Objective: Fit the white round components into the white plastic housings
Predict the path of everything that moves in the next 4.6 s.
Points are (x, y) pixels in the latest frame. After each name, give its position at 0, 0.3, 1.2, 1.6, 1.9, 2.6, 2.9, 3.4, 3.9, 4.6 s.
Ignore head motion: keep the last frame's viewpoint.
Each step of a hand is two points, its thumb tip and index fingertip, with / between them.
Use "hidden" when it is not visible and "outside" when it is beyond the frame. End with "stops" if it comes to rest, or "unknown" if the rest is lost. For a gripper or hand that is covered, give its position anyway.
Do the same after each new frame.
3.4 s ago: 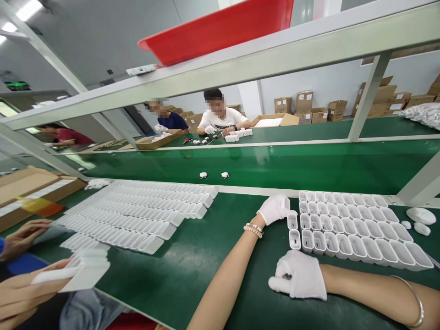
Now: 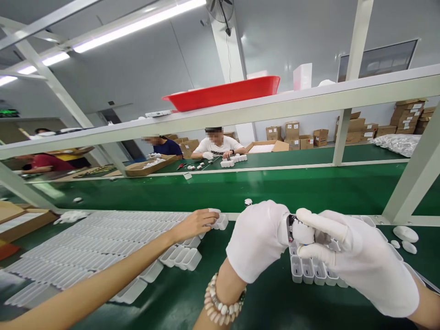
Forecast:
white plastic housing: (286, 229) (288, 233) (300, 225) (311, 223) (308, 222) (311, 193) (316, 199) (328, 212) stops
white plastic housing: (296, 269) (296, 269) (296, 269) (296, 269) (296, 269) (296, 269) (297, 272) (286, 275) (276, 270) (280, 283)
white round component: (248, 202) (248, 202) (248, 202) (248, 202) (248, 202) (248, 202) (248, 202) (285, 218) (275, 220) (280, 285)
left hand: (282, 220)/(283, 226) (289, 224)/(283, 232) (297, 224)/(291, 207) (315, 245)/(302, 205) (315, 235)/(299, 209) (290, 285)/(289, 258) (294, 283)/(297, 280) (291, 280)/(288, 286) (226, 234)/(212, 230) (217, 230)/(210, 234)
right hand: (306, 232)/(307, 238) (296, 239)/(299, 238) (284, 246)/(287, 221) (296, 211)/(305, 227) (296, 213)/(310, 227) (309, 185)/(310, 176) (312, 192)/(315, 188) (294, 196)/(294, 193) (292, 197)/(290, 194) (301, 293)/(287, 268)

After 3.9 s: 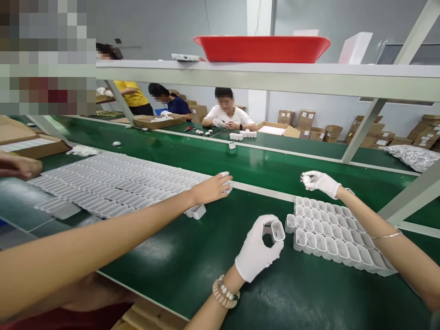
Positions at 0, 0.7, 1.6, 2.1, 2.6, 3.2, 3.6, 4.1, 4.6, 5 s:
white plastic housing: (277, 232) (277, 243) (280, 241) (276, 237) (283, 240) (307, 232) (318, 233) (334, 234) (305, 251) (318, 269)
white round component: (307, 181) (297, 234) (292, 236) (285, 228) (294, 234) (323, 222) (333, 227) (345, 233) (313, 250) (317, 265)
white plastic housing: (291, 222) (291, 222) (291, 222) (291, 222) (291, 222) (291, 222) (291, 222) (265, 233) (279, 267) (283, 282)
left hand: (235, 196)/(223, 189) (227, 190)/(219, 193) (285, 248)/(281, 232) (283, 249)/(275, 229) (286, 252)/(280, 231) (283, 250)/(279, 226) (294, 237)/(290, 213) (289, 240)/(281, 224) (297, 258)/(288, 237) (306, 282)/(301, 253)
right hand: (302, 177)/(300, 175) (298, 252)/(288, 232) (294, 254)/(284, 234) (282, 254)/(280, 223) (287, 242)/(288, 243) (300, 226)/(299, 232) unknown

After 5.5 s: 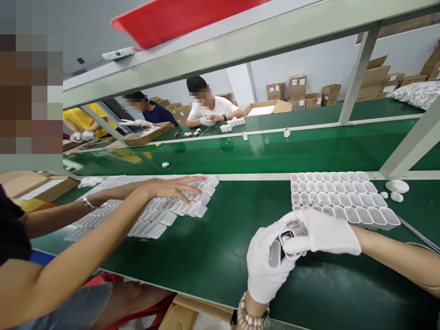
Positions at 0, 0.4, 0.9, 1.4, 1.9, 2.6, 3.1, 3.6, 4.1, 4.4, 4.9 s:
white plastic housing: (288, 243) (291, 244) (291, 243) (281, 243) (279, 240) (281, 247) (296, 278) (300, 282) (307, 279) (293, 253) (268, 233)
white round component: (287, 239) (291, 241) (292, 240) (283, 242) (284, 239) (286, 245) (300, 277) (303, 281) (307, 278) (296, 253) hidden
white plastic housing: (274, 254) (277, 254) (277, 253) (270, 254) (272, 256) (272, 258) (280, 275) (282, 277) (287, 277) (279, 260) (264, 248)
left hand: (281, 232)/(274, 219) (279, 236)/(271, 222) (295, 249)/(286, 231) (284, 245)/(276, 230) (278, 240)/(276, 230) (279, 227)/(283, 216) (272, 206)/(281, 195) (248, 204)/(267, 222) (199, 211)/(209, 218) (284, 241)/(277, 229) (286, 243)/(273, 225)
right hand: (285, 251)/(275, 243) (283, 257)/(275, 240) (280, 256)/(281, 243) (287, 249)/(277, 222) (291, 246)/(280, 238) (283, 246)/(280, 235) (295, 259)/(293, 263) (304, 277)/(297, 263) (309, 256)/(292, 243) (291, 271)/(292, 242) (279, 218)/(278, 236)

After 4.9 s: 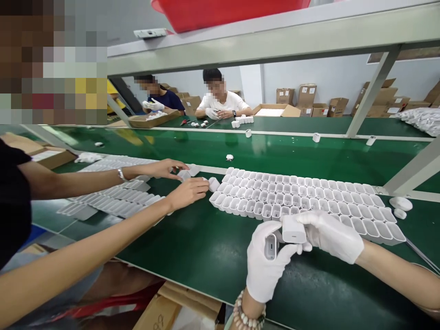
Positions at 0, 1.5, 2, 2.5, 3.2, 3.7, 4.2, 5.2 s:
white plastic housing: (294, 229) (293, 169) (302, 168) stops
white plastic housing: (271, 247) (271, 256) (271, 254) (270, 253) (274, 260) stops
white round component: (230, 157) (230, 157) (233, 156) (244, 184) (271, 250) (277, 252) (279, 254) (280, 254)
left hand: (293, 244)/(282, 224) (274, 269)/(270, 237) unknown
right hand: (292, 217)/(288, 235) (300, 162)/(302, 159) (257, 158)/(258, 157) unknown

